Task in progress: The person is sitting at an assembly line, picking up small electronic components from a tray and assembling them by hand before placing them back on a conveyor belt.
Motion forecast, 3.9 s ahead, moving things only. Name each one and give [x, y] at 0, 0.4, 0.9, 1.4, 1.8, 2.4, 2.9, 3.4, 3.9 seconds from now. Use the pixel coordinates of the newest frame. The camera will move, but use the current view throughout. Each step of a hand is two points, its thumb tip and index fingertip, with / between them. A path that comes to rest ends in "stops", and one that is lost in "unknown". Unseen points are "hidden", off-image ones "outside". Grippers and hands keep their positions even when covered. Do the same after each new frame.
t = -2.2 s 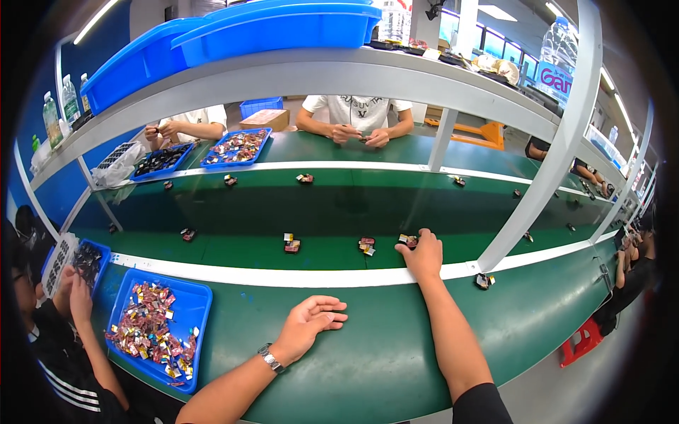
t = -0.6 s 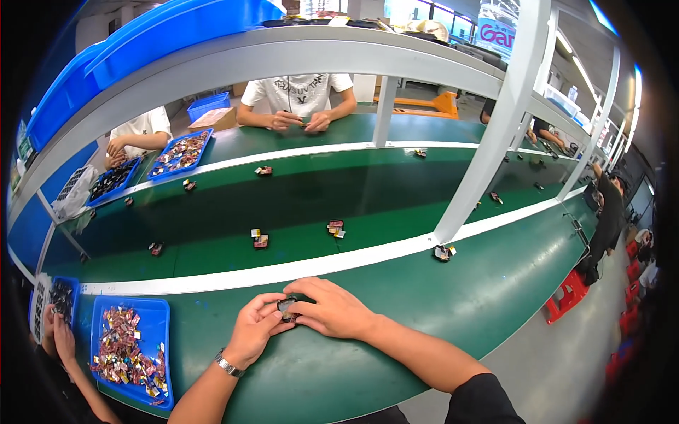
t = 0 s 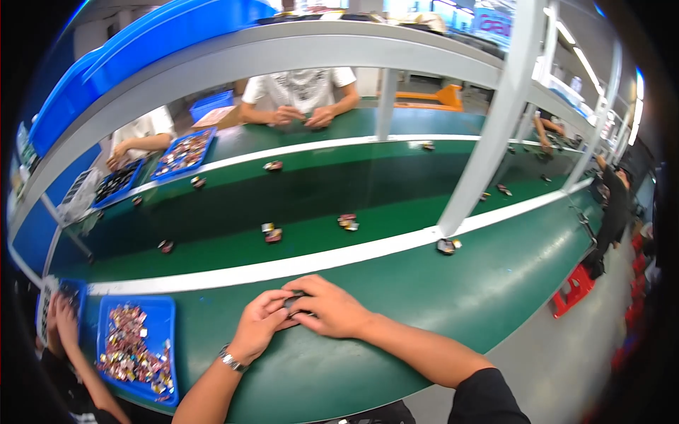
small black electronic module with red board: [293, 305] [283, 304] [286, 304] [304, 299] [311, 298] [285, 297] [296, 290] [320, 298] [319, 299]
left hand: [285, 309]/[288, 293] [293, 313]/[297, 293] [291, 311]/[298, 294] [294, 310]/[299, 295] [275, 308]/[280, 295] [284, 310]/[288, 298] [287, 307]/[291, 295] [271, 298]/[275, 285] [279, 298]/[283, 285]

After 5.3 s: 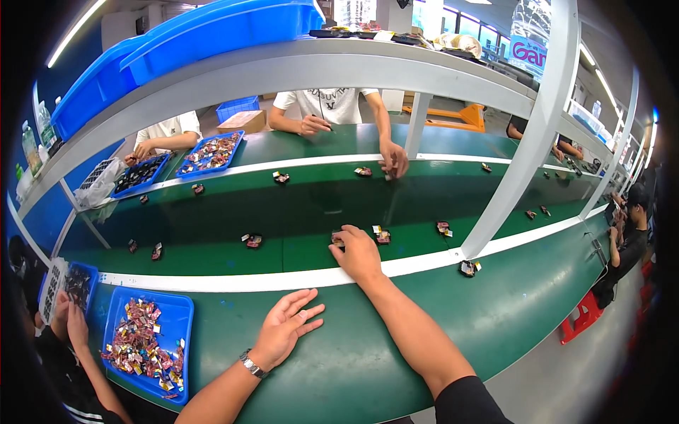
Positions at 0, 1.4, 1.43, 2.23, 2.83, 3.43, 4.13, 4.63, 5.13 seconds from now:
small black electronic module with red board: [337, 241] [428, 237] stops
small black electronic module with red board: [381, 235] [320, 314] [321, 315] [319, 315] [321, 318] [321, 317] [322, 318] [324, 314] [316, 313]
left hand: [305, 312]/[309, 293] [314, 320]/[321, 300] [314, 321]/[321, 301] [315, 323]/[320, 303] [314, 324]/[321, 307] [312, 322]/[319, 307] [305, 320]/[310, 307] [301, 314]/[302, 303] [309, 315]/[316, 302]
right hand: [333, 250]/[337, 239] [324, 317]/[325, 303] [324, 316]/[325, 303] [329, 324]/[327, 317] [327, 330]/[325, 325] [323, 327]/[321, 318] [318, 329]/[313, 318] [315, 325]/[309, 320] [324, 323]/[320, 315]

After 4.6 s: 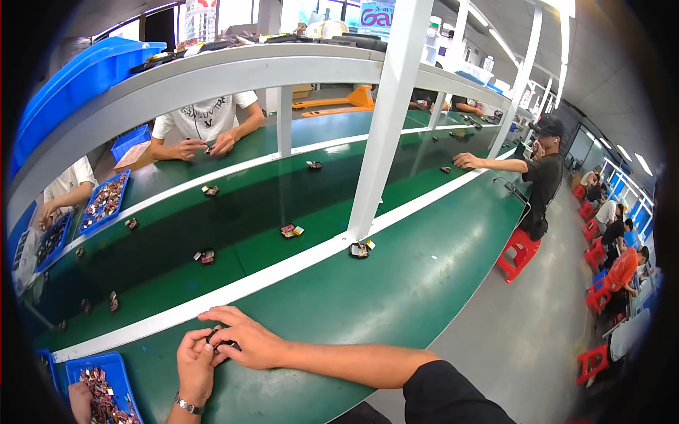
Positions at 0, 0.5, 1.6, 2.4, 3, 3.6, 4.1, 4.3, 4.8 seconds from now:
small black electronic module with red board: [216, 338] [200, 341] [199, 345] [191, 335] [211, 265] stops
small black electronic module with red board: [206, 257] [206, 257] [206, 257] [206, 257] [263, 235] [273, 276] [254, 333] [246, 332] [244, 335]
left hand: [209, 342]/[206, 330] [216, 341]/[218, 326] [217, 341]/[219, 327] [211, 337]/[207, 320] [214, 341]/[215, 323] [212, 328]/[225, 319] [219, 340]/[228, 324] [220, 342]/[223, 324] [220, 344]/[221, 327]
right hand: [222, 348]/[215, 346] [229, 345]/[221, 338] [231, 342]/[222, 337] [217, 336]/[209, 326] [248, 246]/[262, 233] [251, 300]/[250, 279] [241, 343]/[220, 326] [235, 342]/[222, 333] [235, 344]/[224, 339]

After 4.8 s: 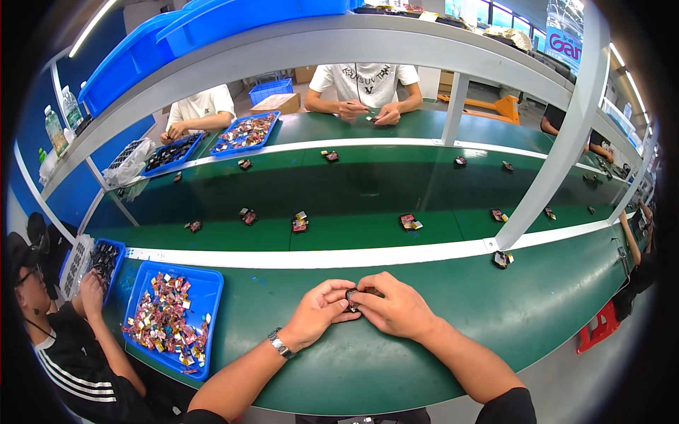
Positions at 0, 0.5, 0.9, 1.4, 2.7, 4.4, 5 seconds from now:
small black electronic module with red board: [354, 299] [353, 301] [356, 300] [363, 298] [370, 295] [365, 295] [387, 245]
left hand: [346, 301]/[353, 285] [347, 304]/[356, 288] [350, 307]/[358, 288] [348, 306]/[355, 290] [344, 301]/[350, 290] [347, 301]/[352, 287] [341, 293]/[343, 271]
right hand: [365, 306]/[358, 298] [366, 308]/[362, 300] [365, 307]/[362, 303] [361, 311]/[359, 304] [355, 310]/[350, 301] [358, 302]/[357, 296] [384, 241]/[386, 228]

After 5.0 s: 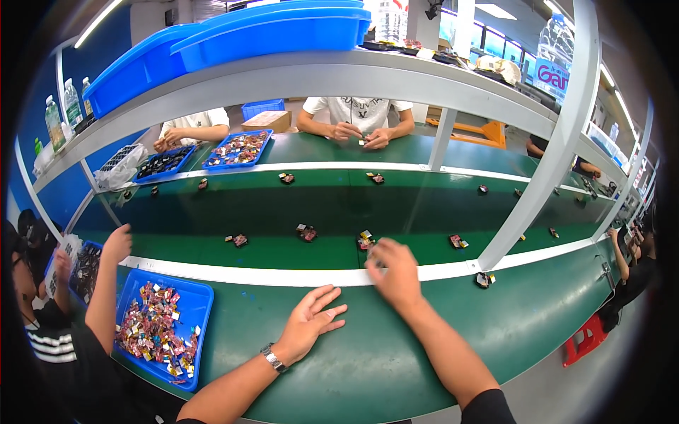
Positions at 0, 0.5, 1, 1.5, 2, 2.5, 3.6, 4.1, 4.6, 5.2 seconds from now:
small black electronic module with red board: [379, 264] [433, 238] stops
small black electronic module with red board: [366, 242] [374, 240] [339, 317] [338, 316] [342, 323] [344, 319] [344, 313] [340, 315] [371, 319] [452, 273]
left hand: [331, 310]/[333, 290] [336, 313]/[343, 300] [328, 303]/[345, 304] [327, 310]/[339, 300] [334, 316]/[344, 309] [334, 319]/[341, 305] [325, 315]/[326, 303] [320, 316]/[322, 303] [347, 320]/[352, 309] [422, 285]/[424, 271]
right hand: [373, 262]/[375, 249] [366, 251]/[384, 234] [349, 330]/[347, 297] [350, 323]/[344, 302] [355, 326]/[347, 330] [346, 320]/[345, 318] [335, 324]/[334, 320] [331, 324]/[330, 322] [357, 328]/[359, 328] [435, 287]/[433, 283]

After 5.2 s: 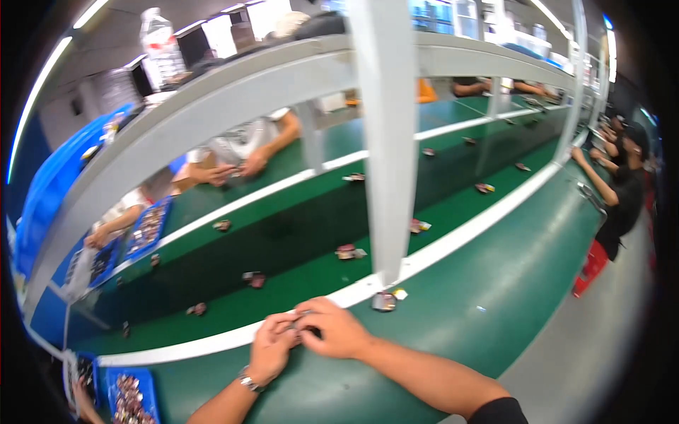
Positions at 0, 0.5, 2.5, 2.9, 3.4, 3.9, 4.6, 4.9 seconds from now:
small black electronic module with red board: [298, 325] hidden hidden hidden hidden hidden hidden [276, 340]
left hand: [294, 333]/[292, 316] [276, 325]/[273, 310] [278, 325]/[277, 312] [278, 327]/[277, 315] [274, 331]/[274, 318] [273, 332]/[273, 321] [270, 333]/[272, 323] [268, 338]/[269, 328]
right hand: [304, 334]/[301, 330] [289, 331]/[286, 328] [291, 332]/[290, 330] [290, 334]/[290, 333] [287, 337]/[289, 335] [284, 339]/[285, 339] [280, 341]/[281, 337] [368, 355]/[381, 352]

